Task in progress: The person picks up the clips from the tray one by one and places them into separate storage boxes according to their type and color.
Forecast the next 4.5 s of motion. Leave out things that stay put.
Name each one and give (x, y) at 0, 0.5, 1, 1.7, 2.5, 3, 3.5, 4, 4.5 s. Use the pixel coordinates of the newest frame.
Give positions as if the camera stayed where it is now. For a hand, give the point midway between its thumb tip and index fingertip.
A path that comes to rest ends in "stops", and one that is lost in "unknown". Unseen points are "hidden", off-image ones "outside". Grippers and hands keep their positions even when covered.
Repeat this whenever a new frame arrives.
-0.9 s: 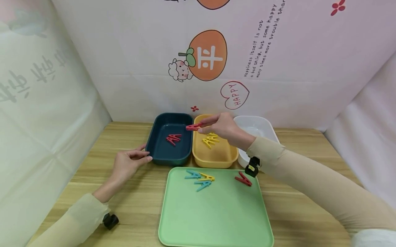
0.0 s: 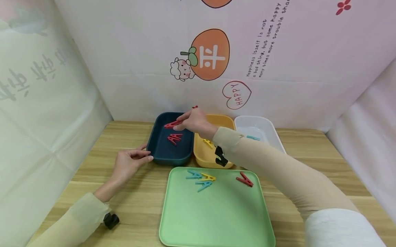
red clothespin: (173, 125) (167, 127) (166, 134) (168, 152) stops
red clothespin: (245, 180) (245, 180) (245, 180) (245, 180) (245, 180) (245, 180) (245, 180) (246, 180) (240, 189)
right hand: (179, 124) (173, 126) (171, 133) (176, 134) (205, 155) (228, 172) (244, 180) (246, 181) (243, 185)

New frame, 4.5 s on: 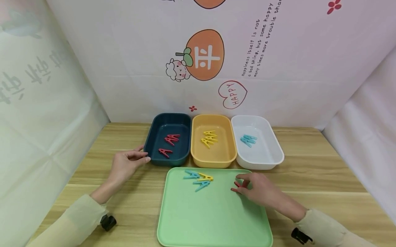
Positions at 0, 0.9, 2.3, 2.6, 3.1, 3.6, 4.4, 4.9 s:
red clothespin: (236, 187) (237, 195) (233, 189) (235, 187) (233, 187) (233, 186) (233, 183) (234, 178)
right hand: (240, 184) (244, 194) (242, 191) (243, 189) (243, 188) (242, 185) (241, 184) (242, 178)

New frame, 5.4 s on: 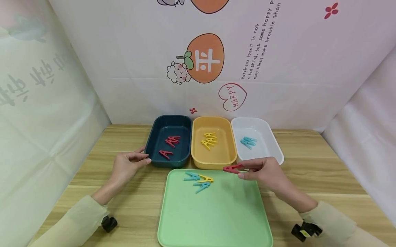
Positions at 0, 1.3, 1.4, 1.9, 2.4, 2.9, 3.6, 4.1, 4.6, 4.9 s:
red clothespin: (233, 169) (212, 141) (209, 140) (194, 133) (183, 129) (173, 129) (166, 131) (165, 139) (167, 149) (167, 149)
right hand: (242, 169) (222, 141) (218, 140) (202, 133) (190, 130) (179, 128) (170, 131) (169, 135) (174, 136) (183, 143)

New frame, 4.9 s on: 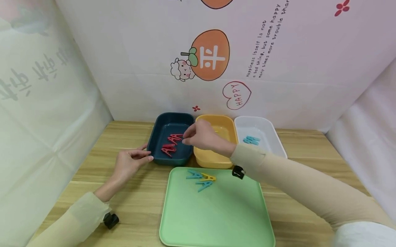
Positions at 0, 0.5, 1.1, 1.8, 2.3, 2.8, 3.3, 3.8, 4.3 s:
light blue clothespin: (205, 185) (205, 185) (205, 185) (205, 185) (205, 185) (205, 191) (205, 192) (220, 195) (222, 195)
right hand: (187, 141) (210, 161) (232, 180) (228, 183) (215, 185) (215, 191) (214, 192) (231, 195) (231, 196)

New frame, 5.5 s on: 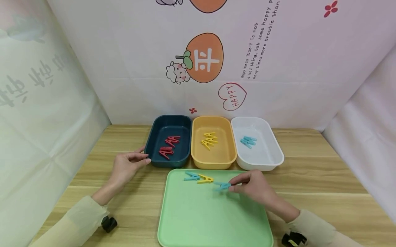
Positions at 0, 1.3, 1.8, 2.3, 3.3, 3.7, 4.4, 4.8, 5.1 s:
light blue clothespin: (223, 185) (254, 140) (251, 138) (247, 142) (246, 149) stops
right hand: (232, 186) (264, 142) (260, 138) (257, 141) (264, 158) (262, 176) (245, 182) (232, 183) (224, 181)

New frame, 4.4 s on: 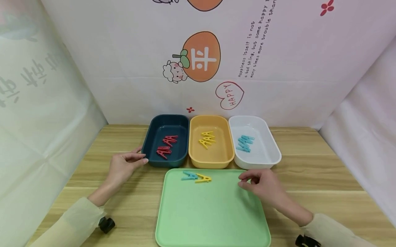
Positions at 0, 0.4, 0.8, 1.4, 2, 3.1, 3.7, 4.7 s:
yellow clothespin: (203, 178) (203, 178) (203, 178) (204, 179) (208, 182) (220, 189) (222, 187) (221, 183)
right hand: (242, 181) (230, 182) (222, 181) (213, 181) (220, 183) (230, 191) (231, 187) (231, 184)

